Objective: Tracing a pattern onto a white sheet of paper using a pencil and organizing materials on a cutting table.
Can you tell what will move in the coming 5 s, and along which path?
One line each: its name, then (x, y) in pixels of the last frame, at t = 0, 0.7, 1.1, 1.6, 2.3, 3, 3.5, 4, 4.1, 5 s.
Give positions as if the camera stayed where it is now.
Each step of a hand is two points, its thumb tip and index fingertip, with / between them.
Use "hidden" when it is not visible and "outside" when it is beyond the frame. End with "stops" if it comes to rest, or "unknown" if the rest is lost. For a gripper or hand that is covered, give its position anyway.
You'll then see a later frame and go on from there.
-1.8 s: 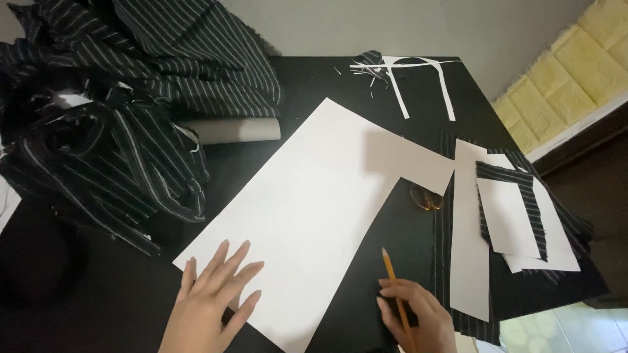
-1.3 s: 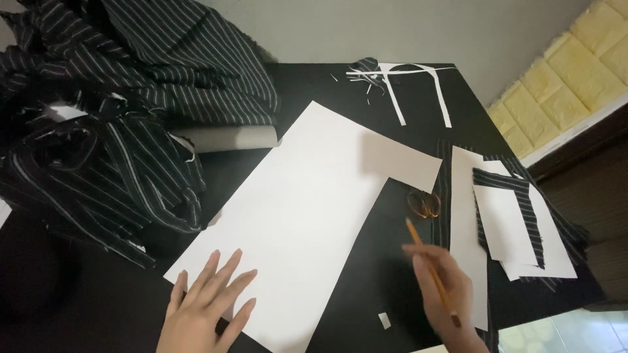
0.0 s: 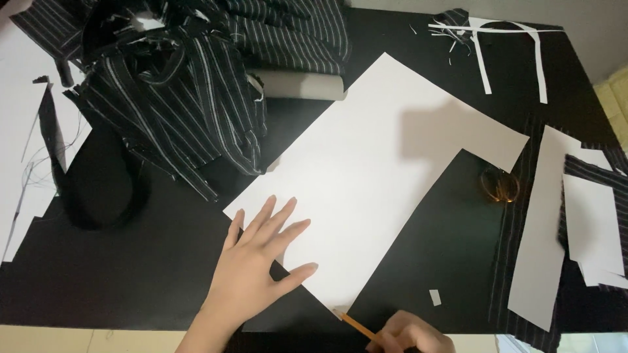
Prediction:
orange pencil: (381, 341) (381, 332) (370, 336) (371, 334) (380, 335) (403, 318) (390, 328) (422, 303) (418, 309) (411, 312)
right hand: (386, 346)/(404, 352) (376, 334)/(371, 340) (371, 339)/outside (376, 336)/(370, 344) (377, 335)/(380, 344) (408, 302)/(409, 329) (392, 310)/(400, 335) (420, 281)/(403, 308) (417, 284)/(403, 311) (406, 291)/(400, 317)

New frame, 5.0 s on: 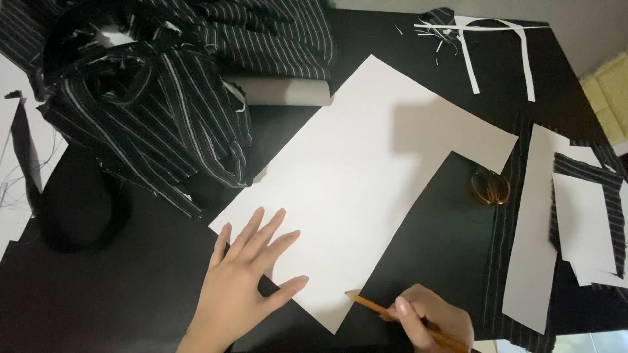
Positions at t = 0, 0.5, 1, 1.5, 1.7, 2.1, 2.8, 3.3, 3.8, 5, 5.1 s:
orange pencil: (406, 321) (419, 307) (423, 299) (437, 281) (449, 261) (459, 244) (401, 324) (410, 312) (434, 281) (456, 243) (456, 246)
right hand: (400, 299)/(396, 326) (416, 282)/(405, 309) (418, 279)/(412, 299) (429, 258)/(412, 273) (439, 239)/(420, 255) (450, 222)/(435, 237) (392, 298)/(383, 322) (394, 289)/(387, 316) (424, 259)/(408, 277) (444, 225)/(430, 242) (446, 222)/(434, 245)

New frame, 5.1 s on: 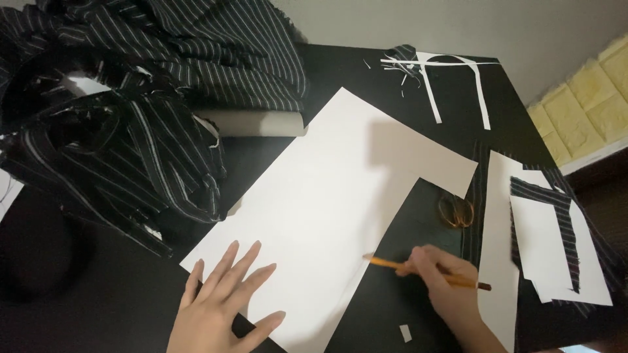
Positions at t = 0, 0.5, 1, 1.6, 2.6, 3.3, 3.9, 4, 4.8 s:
orange pencil: (427, 272) (442, 241) (462, 193) (458, 194) (457, 196) (453, 201) (455, 196) (455, 198) (449, 214)
left hand: (281, 317)/(274, 269) (286, 312)/(273, 264) (270, 296)/(274, 264) (285, 304)/(270, 262) (284, 313)/(273, 266) (282, 315)/(272, 267) stops
right hand: (417, 248)/(407, 272) (435, 217)/(421, 236) (472, 169)/(445, 181) (463, 172)/(441, 183) (458, 174)/(440, 186) (456, 178)/(437, 192) (456, 174)/(439, 188) (454, 176)/(437, 189) (446, 190)/(430, 206)

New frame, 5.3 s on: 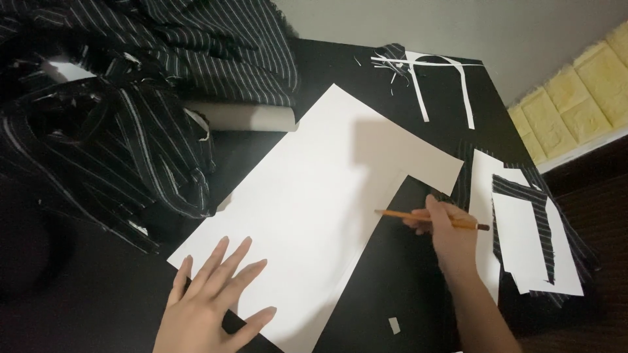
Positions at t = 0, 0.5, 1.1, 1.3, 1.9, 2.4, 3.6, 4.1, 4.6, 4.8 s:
large white notched paper sheet: (305, 213) (305, 213) (305, 213) (305, 213) (305, 213) (305, 213) (337, 196) (343, 130) (292, 147) (303, 156)
orange pencil: (431, 220) (423, 233) (419, 239) (420, 239) (424, 246) (423, 259) hidden (452, 229) (417, 210) (437, 229)
left hand: (273, 313)/(266, 263) (272, 313)/(266, 265) (272, 312)/(265, 263) (273, 312)/(264, 262) (273, 309)/(265, 260) (272, 313)/(265, 265) (274, 214)/(244, 190) (229, 178)/(232, 154) (216, 219)/(208, 203) (233, 223)/(228, 204)
right hand: (428, 199)/(411, 212) (420, 210)/(404, 226) (412, 215)/(397, 232) (412, 215)/(398, 236) (419, 220)/(404, 239) (416, 236)/(411, 258) unknown

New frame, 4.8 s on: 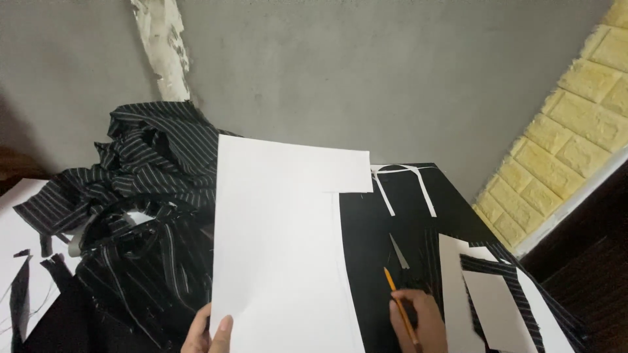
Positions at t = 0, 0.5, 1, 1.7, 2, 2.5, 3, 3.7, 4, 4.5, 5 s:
large white notched paper sheet: (283, 257) (289, 265) (297, 292) (297, 288) (291, 288) (292, 292) stops
orange pencil: (401, 309) (400, 319) (390, 294) (355, 230) (361, 228) (364, 242) (366, 248) (365, 246) (364, 245) (365, 250) (363, 262)
left hand: (229, 319)/(226, 304) (239, 320)/(238, 304) (251, 341)/(239, 301) (257, 352)/(260, 320) (247, 347)/(247, 310) (232, 340)/(244, 305) (233, 332)/(241, 309) stops
right hand: (394, 305)/(394, 294) (391, 322)/(394, 308) (393, 288)/(380, 283) (358, 214)/(350, 226) (363, 209)/(360, 225) (360, 228)/(358, 238) (363, 234)/(363, 248) (373, 225)/(359, 244) (371, 226)/(356, 243) (373, 227)/(364, 248) (373, 242)/(356, 257)

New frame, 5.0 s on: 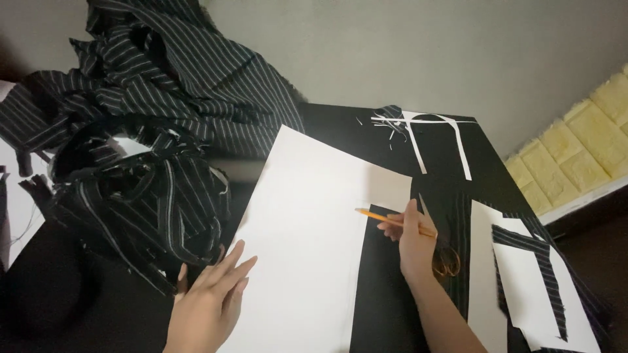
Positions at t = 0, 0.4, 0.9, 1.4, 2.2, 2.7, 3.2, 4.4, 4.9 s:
orange pencil: (395, 223) (396, 221) (394, 222) (394, 222) (407, 230) (394, 236) (394, 239) (391, 266) (393, 280)
right hand: (411, 201)/(387, 216) (407, 201)/(383, 214) (408, 200)/(384, 217) (408, 200)/(382, 216) (425, 205)/(401, 226) (410, 212)/(384, 231) (406, 214)/(385, 236) (402, 236)/(383, 262) (406, 248)/(386, 277)

